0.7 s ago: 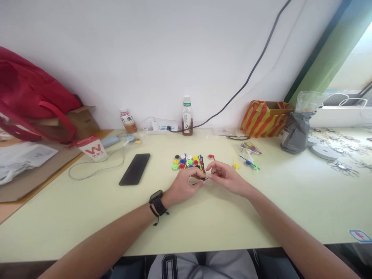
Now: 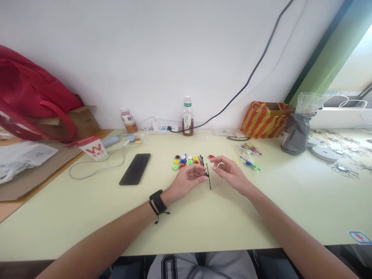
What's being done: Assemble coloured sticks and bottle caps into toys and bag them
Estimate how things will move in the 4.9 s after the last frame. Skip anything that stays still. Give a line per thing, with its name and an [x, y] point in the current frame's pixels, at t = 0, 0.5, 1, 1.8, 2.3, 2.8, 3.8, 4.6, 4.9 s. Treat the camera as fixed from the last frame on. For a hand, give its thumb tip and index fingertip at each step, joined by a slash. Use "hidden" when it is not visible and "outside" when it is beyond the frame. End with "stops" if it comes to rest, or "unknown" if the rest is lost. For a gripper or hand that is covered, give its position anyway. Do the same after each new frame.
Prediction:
black bottle cap: [206, 174] [205, 172] [205, 173] [204, 171] [204, 172] [206, 173] [230, 164] hidden hidden
black plastic stick: [209, 177] [207, 174] [206, 174] [205, 173] [203, 167] [206, 173] [224, 163] hidden hidden
red plastic stick: [215, 160] [215, 160] [215, 160] [215, 160] [215, 160] [215, 160] [215, 160] [217, 171] [218, 161]
right hand: [213, 168]/[211, 163] [210, 170]/[220, 186] [208, 175]/[206, 166] [210, 174]/[206, 169] [212, 166]/[223, 185] [206, 176]/[208, 177] [227, 165]/[227, 168] [220, 169]/[218, 172] [222, 165]/[220, 165]

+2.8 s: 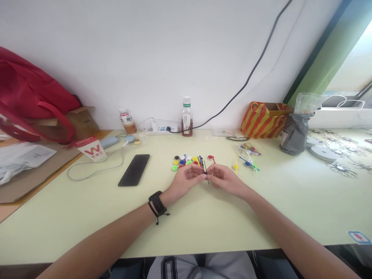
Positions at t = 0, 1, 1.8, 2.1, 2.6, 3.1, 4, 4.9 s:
black bottle cap: [206, 174] [230, 164] hidden hidden hidden hidden [231, 162] [231, 162]
black plastic stick: [206, 174] [224, 163] hidden hidden hidden hidden [230, 160] [230, 160]
red plastic stick: [214, 160] [214, 160] [216, 172] [217, 162] [218, 156] [218, 158] stops
left hand: [207, 177]/[203, 172] [206, 175]/[204, 175] [207, 178]/[204, 178] [207, 177]/[204, 178] [208, 178]/[205, 179] stops
right hand: [206, 177]/[208, 177] [227, 165]/[227, 168] [220, 170]/[218, 172] [222, 165]/[220, 166] [225, 168]/[217, 166] [217, 169]/[217, 168] [216, 169]/[221, 174] [216, 170]/[220, 173]

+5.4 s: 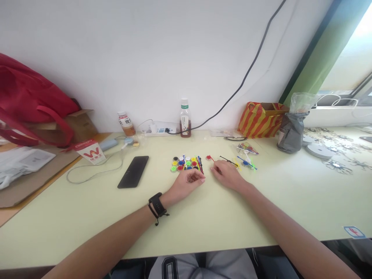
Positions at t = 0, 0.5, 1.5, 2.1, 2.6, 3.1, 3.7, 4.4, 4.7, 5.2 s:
red bottle cap: [208, 157] [208, 157] [206, 186] [204, 183] [203, 177] stops
red plastic stick: [213, 160] [212, 160] [205, 179] [215, 170] [209, 167] [202, 173] [207, 177] [198, 176] [199, 176] [203, 178]
left hand: [206, 181]/[205, 181] [206, 180]/[205, 180] [209, 191]/[207, 187] [209, 188]/[208, 182] [207, 181]/[207, 177] [206, 180]/[206, 176] [206, 180]/[207, 177] [205, 178]/[206, 176] [206, 179]/[207, 176] [207, 182]/[206, 178]
right hand: [214, 169]/[219, 174] [214, 168]/[217, 173] [213, 181]/[209, 185] [214, 166]/[215, 172] [212, 167]/[213, 176] [208, 174]/[205, 177] [206, 178]/[202, 176] [206, 177]/[204, 174] [208, 173]/[205, 174] [208, 173]/[205, 173]

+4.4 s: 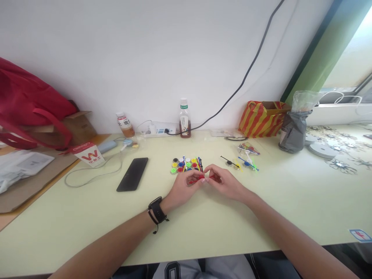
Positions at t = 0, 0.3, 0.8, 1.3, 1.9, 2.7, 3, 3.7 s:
red plastic stick: [199, 178] [200, 178] [204, 180] [204, 180] [204, 181] [204, 176] [207, 177] [205, 172]
right hand: [207, 179]/[205, 176] [209, 175]/[206, 176] [209, 175]/[206, 175] [208, 177]/[205, 178] [208, 175]/[205, 176] [208, 174]/[205, 173] [212, 168]/[209, 167] [210, 169]/[206, 161]

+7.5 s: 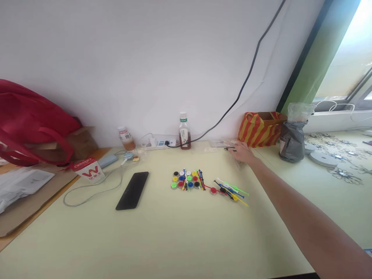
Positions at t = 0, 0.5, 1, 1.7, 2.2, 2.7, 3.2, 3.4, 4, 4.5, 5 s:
clear plastic bag: [224, 145] [243, 128] [231, 151] [204, 171] [198, 170] [197, 172] [199, 171] [200, 172] [206, 173] [208, 175] [214, 176]
right hand: [230, 150]/[232, 149] [244, 121]/[243, 121] [237, 142]/[234, 143] [216, 153]/[211, 158] [200, 156]/[204, 162] [202, 159]/[210, 162] [203, 156]/[210, 162] [201, 158]/[204, 162] [200, 159]/[204, 164] [197, 161]/[204, 164] [204, 157]/[203, 162]

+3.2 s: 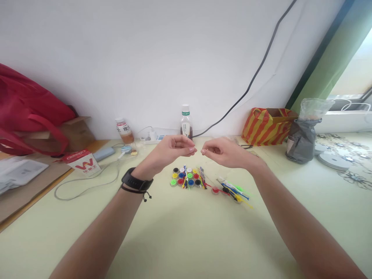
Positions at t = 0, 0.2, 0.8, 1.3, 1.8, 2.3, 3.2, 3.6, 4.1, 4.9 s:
clear plastic bag: [201, 169] [203, 169] [209, 171] [212, 174] [218, 174] [226, 173] [226, 174] [218, 166] [203, 165] [202, 169]
left hand: [198, 152]/[195, 149] [198, 152]/[196, 148] [201, 159]/[202, 154] [201, 159]/[197, 164] [194, 164]/[198, 155] [196, 162]/[197, 155] [197, 164]/[194, 158] [198, 161]/[197, 156] [197, 157]/[193, 159] [198, 161]/[196, 157]
right hand: [206, 152]/[213, 159] [204, 155]/[207, 159] [203, 156]/[207, 161] [200, 158]/[207, 161] [208, 154]/[206, 159] [204, 152]/[212, 161] [208, 147]/[210, 158] [210, 142]/[210, 153] [214, 163]/[205, 149] [207, 165]/[209, 165]

